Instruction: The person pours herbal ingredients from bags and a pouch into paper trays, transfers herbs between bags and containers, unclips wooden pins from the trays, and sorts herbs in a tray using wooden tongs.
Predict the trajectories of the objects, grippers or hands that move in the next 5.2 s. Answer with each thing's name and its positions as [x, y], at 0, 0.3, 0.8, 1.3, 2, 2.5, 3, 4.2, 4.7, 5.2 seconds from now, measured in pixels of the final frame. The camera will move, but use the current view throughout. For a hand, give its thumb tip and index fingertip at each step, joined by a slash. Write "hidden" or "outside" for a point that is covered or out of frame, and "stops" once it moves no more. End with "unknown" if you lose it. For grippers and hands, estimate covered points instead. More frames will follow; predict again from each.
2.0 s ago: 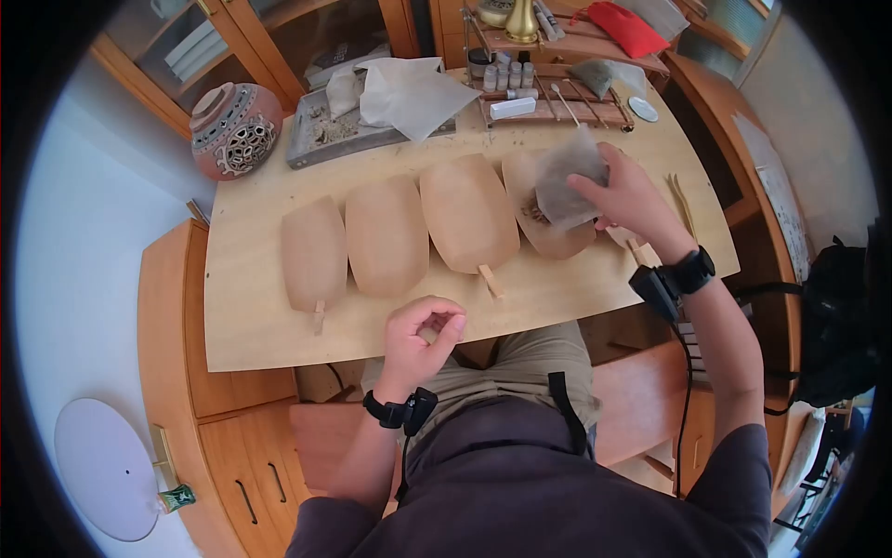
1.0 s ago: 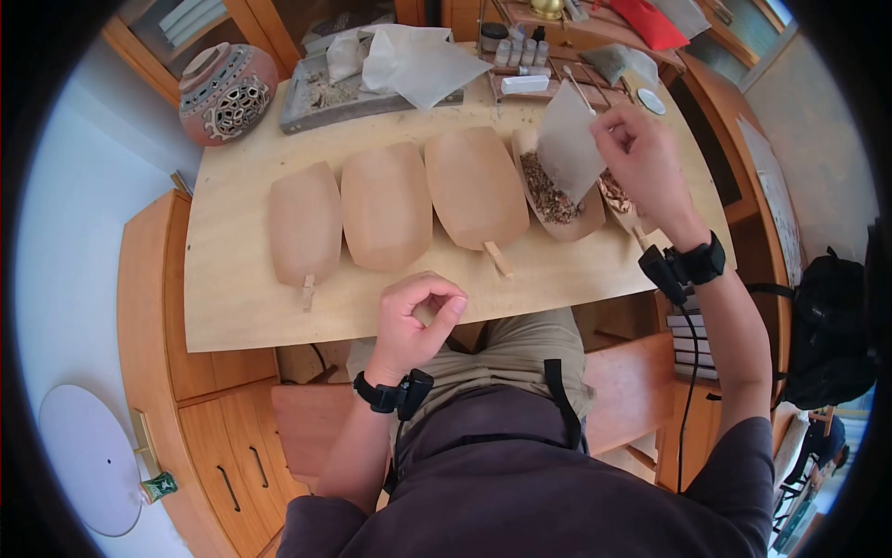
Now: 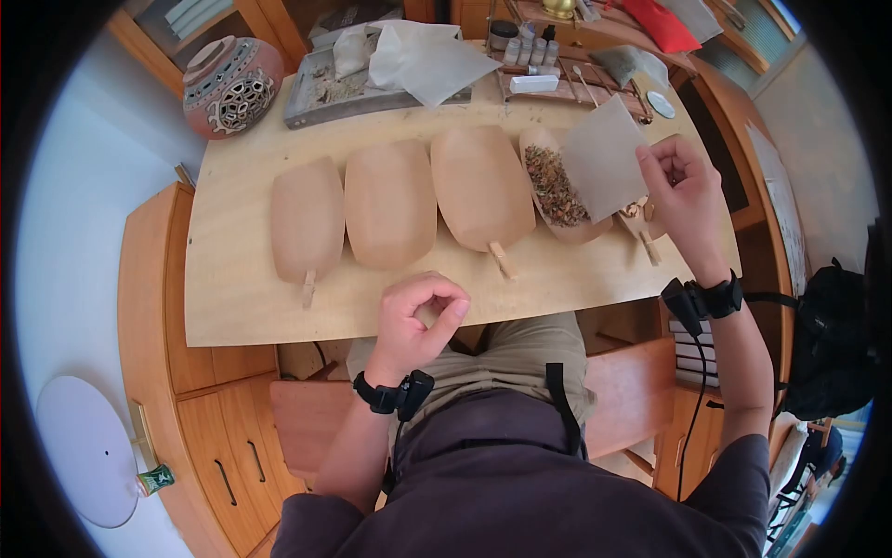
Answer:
translucent white herb bag: [604, 158] [603, 153] [601, 142] [604, 144] [619, 141] [624, 141] [535, 102] [452, 63] stops
right hand: [646, 150]/[651, 160] [639, 146]/[646, 154] [635, 141]/[643, 146] [642, 154]/[650, 156] [656, 141]/[648, 153] [665, 144]/[664, 148] [594, 106]/[589, 110] [645, 105]/[642, 110] [689, 48]/[687, 59] [676, 36]/[679, 47]

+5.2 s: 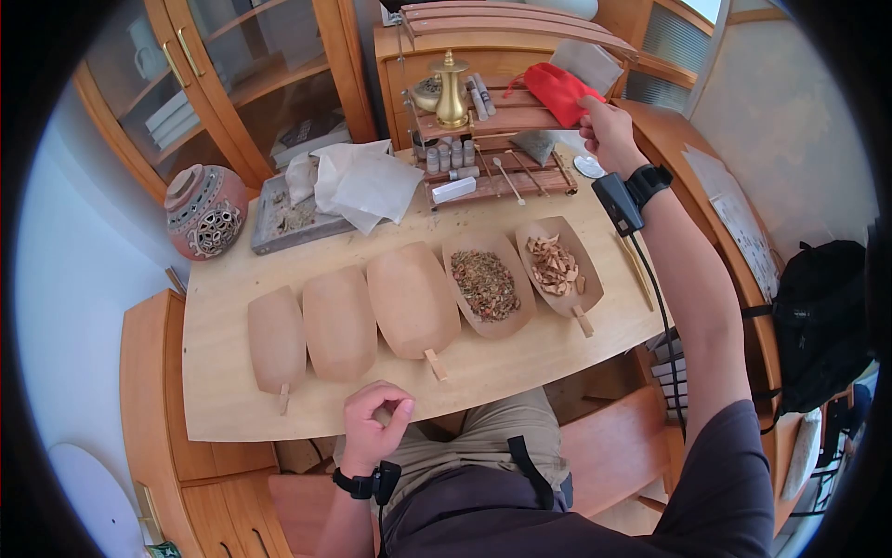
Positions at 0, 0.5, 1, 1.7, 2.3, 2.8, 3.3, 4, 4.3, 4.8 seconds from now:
red drawstring pouch: [562, 92] [571, 178] [436, 389] [417, 444] [430, 463] [436, 461] [433, 458] [432, 459] [443, 465] [443, 461]
left hand: [410, 400]/[406, 404] [409, 401]/[407, 404] [382, 409]/[358, 365] [420, 458]/[418, 449] [439, 472]/[438, 461] [428, 474]/[431, 464] [427, 467]/[427, 457] [425, 475]/[424, 472] [432, 473]/[432, 472] [429, 477]/[431, 471]
right hand: [575, 98]/[581, 108] [619, 208]/[612, 222] [483, 407]/[470, 390] [440, 463]/[434, 440] [456, 465]/[449, 454] [462, 469]/[448, 462] [453, 466]/[448, 455] [454, 467]/[443, 464] [471, 467]/[459, 458] [470, 467]/[461, 456]

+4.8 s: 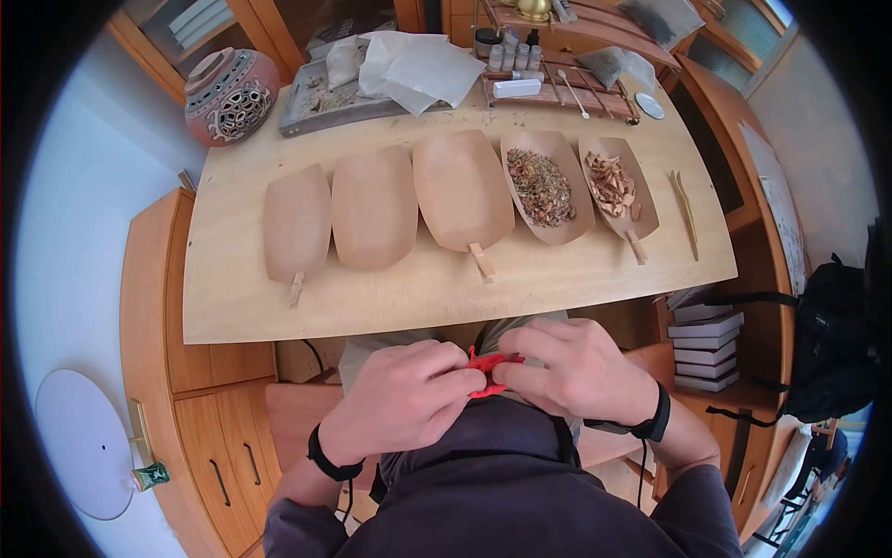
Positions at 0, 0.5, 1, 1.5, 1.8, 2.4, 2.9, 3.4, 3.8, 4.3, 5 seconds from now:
red drawstring pouch: [488, 374] [489, 386] [514, 366] [514, 329] [529, 269] [496, 158] [456, 148] [450, 151] [462, 146] [480, 140] [488, 162]
left hand: [464, 392]/[470, 385] [459, 414]/[441, 401] [503, 401]/[477, 392] [509, 386]/[491, 365] [477, 339]/[452, 296] [429, 315]/[428, 298] [431, 318]/[430, 310] stops
right hand: [514, 385]/[509, 370] [530, 397]/[540, 380] [536, 376]/[548, 294] [570, 322]/[529, 297] [590, 278]/[562, 254] [505, 143]/[513, 120] [464, 112]/[479, 113] [465, 111]/[481, 106] [486, 100]/[495, 89] [496, 100]/[509, 95] [542, 146]/[544, 129]

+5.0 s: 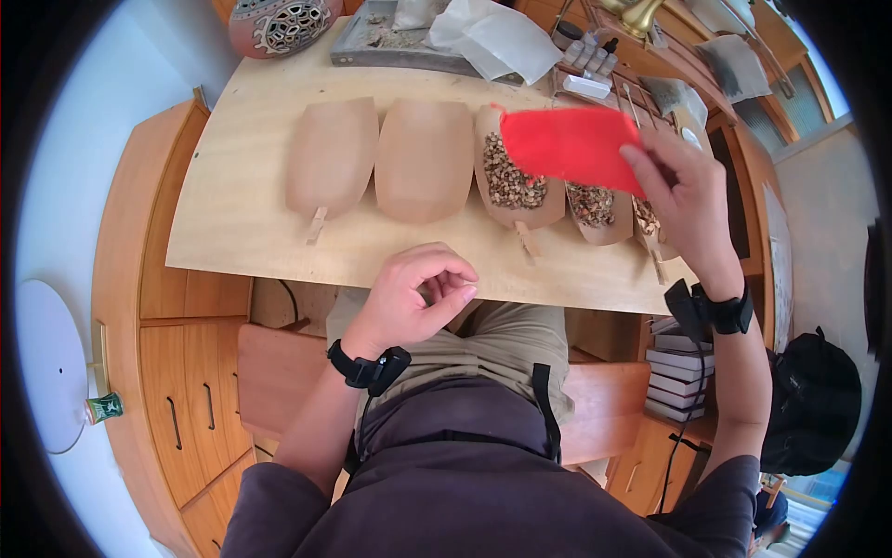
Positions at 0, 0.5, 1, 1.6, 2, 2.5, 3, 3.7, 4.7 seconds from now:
red drawstring pouch: [574, 148] [596, 169] [596, 192] [629, 132] [624, 160] [614, 163] [620, 194] [618, 171] [615, 175]
left hand: [467, 289]/[470, 281] [468, 290]/[472, 281] [468, 289]/[471, 279] [469, 290]/[472, 280] [469, 290]/[472, 283] [469, 290]/[474, 281] [545, 213]/[561, 183] [551, 168]/[558, 152] [515, 168]/[527, 165]
right hand: [633, 152]/[635, 137] [663, 180]/[661, 162] [662, 200]/[665, 188] [687, 189]/[681, 173] [675, 195]/[661, 186] [668, 181]/[653, 176] [667, 201]/[653, 192] [680, 206]/[669, 196] [681, 206]/[673, 200]

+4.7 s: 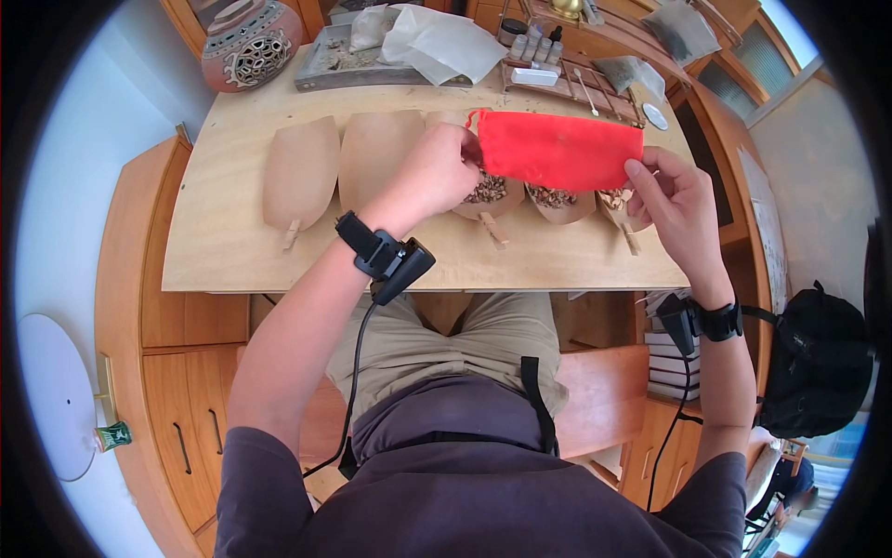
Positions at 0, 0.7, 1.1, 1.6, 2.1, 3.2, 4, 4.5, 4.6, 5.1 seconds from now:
red drawstring pouch: [560, 151] [553, 125] [525, 81] [511, 92] [475, 95] [450, 104] [477, 81] [523, 33] [503, 26] [466, 39]
left hand: [466, 162]/[479, 158] [536, 172]/[529, 74] [558, 143]/[512, 58] [531, 103]/[514, 81] [494, 113]/[479, 95] [463, 108]/[464, 96] [456, 96]/[429, 50] [456, 259]/[457, 250] [456, 264]/[456, 255] [453, 265]/[453, 261]
right hand: [628, 167]/[621, 164] [598, 125]/[596, 118] [536, 88]/[552, 73] [547, 92]/[549, 77] [574, 69]/[580, 64] [577, 63]/[574, 58] [614, 47]/[602, 50] [578, 30]/[572, 24] [554, 17]/[550, 16] [505, 87]/[507, 86]

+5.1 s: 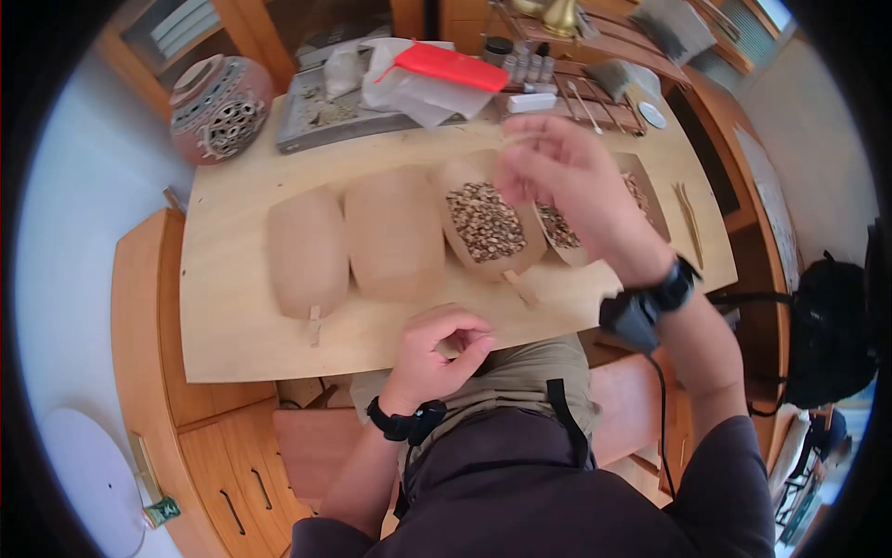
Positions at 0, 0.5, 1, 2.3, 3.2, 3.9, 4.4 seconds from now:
left hand: [487, 337]/[485, 332] [462, 337]/[434, 362] [480, 410]/[444, 426] [486, 411]/[462, 423] [484, 408]/[463, 420] [531, 418]/[549, 411] [520, 419]/[540, 413]
right hand: [517, 143]/[515, 134] [528, 435]/[558, 439] [542, 429]/[559, 436] [746, 279]/[743, 297] [702, 292]/[713, 330] [635, 368]/[655, 350] [628, 379]/[640, 359]

